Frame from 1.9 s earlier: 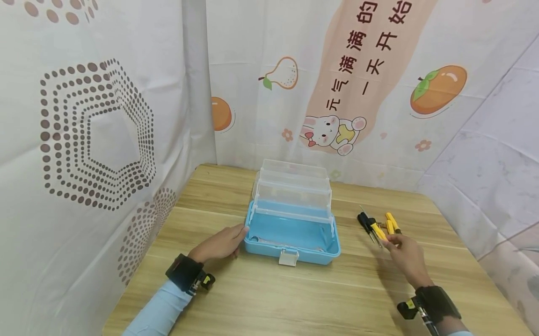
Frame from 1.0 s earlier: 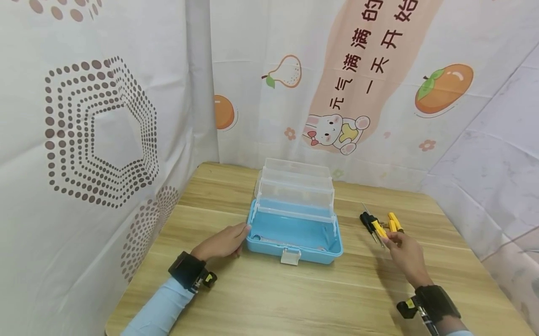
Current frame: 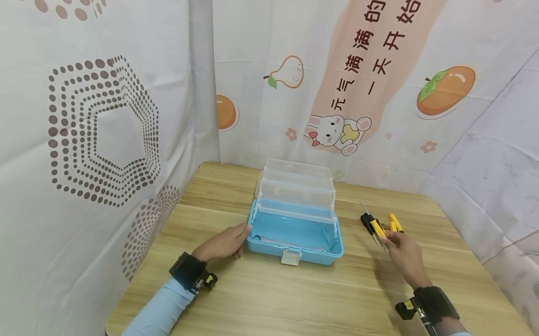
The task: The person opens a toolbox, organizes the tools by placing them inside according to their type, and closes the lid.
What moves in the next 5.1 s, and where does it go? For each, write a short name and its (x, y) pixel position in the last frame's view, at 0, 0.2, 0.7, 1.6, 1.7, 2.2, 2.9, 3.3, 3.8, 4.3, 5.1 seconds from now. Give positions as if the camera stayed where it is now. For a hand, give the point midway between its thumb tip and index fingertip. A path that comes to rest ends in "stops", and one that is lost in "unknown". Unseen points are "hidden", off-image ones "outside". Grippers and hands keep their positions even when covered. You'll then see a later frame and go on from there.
yellow-handled screwdriver: (376, 224) (374, 225) (373, 224) (367, 223) (366, 222) (364, 221) (362, 220) (359, 219) (354, 217) (350, 214) (346, 213)
right hand: (390, 239) (390, 239) (388, 240) (383, 239) (383, 239) (380, 237) (378, 236) (375, 234) (371, 232) (367, 228) (363, 226)

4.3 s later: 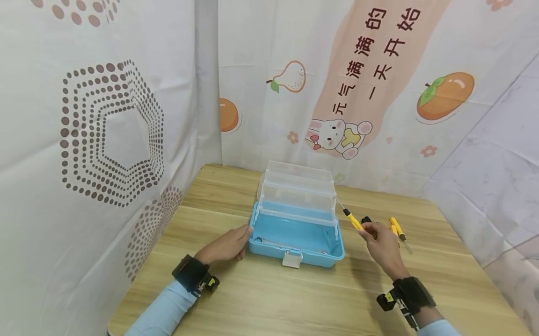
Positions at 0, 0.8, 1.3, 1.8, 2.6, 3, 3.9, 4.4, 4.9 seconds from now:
yellow-handled screwdriver: (350, 217) (347, 215) (340, 213) (336, 211) (327, 211) (323, 211) (314, 216) stops
right hand: (367, 231) (363, 229) (359, 226) (355, 223) (346, 221) (343, 220) (335, 217) (336, 217) (400, 238)

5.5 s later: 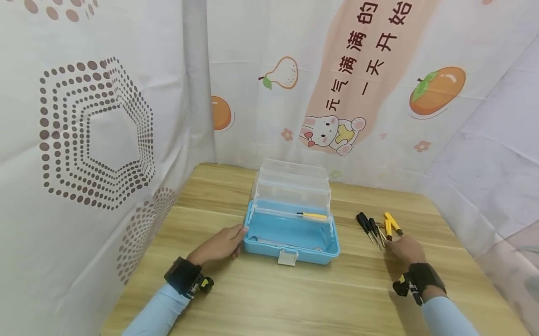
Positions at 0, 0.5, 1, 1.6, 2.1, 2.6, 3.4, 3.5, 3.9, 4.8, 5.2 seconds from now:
yellow-handled screwdriver: (389, 233) (392, 234) (391, 231) (387, 232) (386, 231) (385, 230) (378, 226) (378, 225) (376, 224) stops
right hand: (399, 250) (404, 252) (405, 246) (402, 248) (400, 246) (399, 245) (394, 242) (394, 242) (392, 239) stops

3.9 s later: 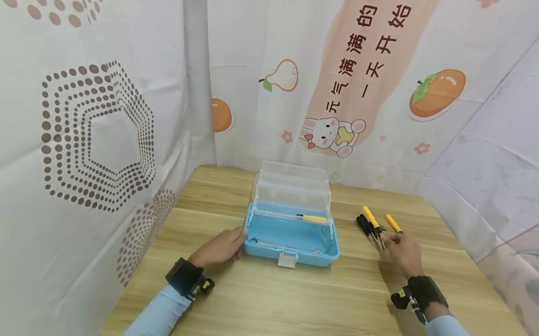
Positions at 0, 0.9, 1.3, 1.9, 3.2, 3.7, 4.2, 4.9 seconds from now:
right hand: (393, 241) (392, 239) (392, 238) (391, 237) (389, 238) (387, 237) (387, 236) (385, 233)

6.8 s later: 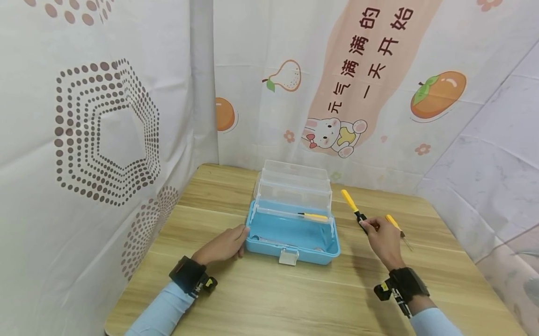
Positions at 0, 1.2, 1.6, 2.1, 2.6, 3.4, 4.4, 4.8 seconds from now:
yellow-handled screwdriver: (355, 210) (346, 208) (338, 207) (332, 206) (326, 206) (317, 206) (307, 210) (304, 210)
right hand: (371, 225) (361, 221) (355, 220) (349, 218) (344, 217) (336, 215) (325, 214) (329, 210)

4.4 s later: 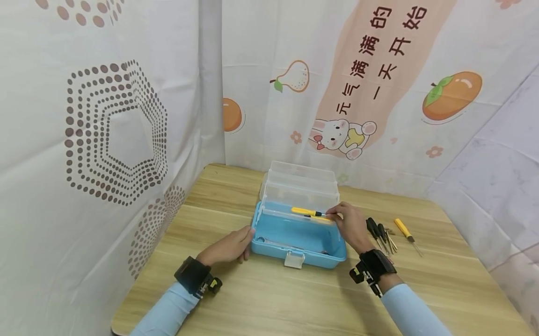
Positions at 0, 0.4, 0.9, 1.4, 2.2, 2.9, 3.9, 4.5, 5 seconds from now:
right hand: (332, 217) (336, 213) (409, 235) (424, 256) (431, 259) (435, 258) (428, 249) (427, 249) (424, 248)

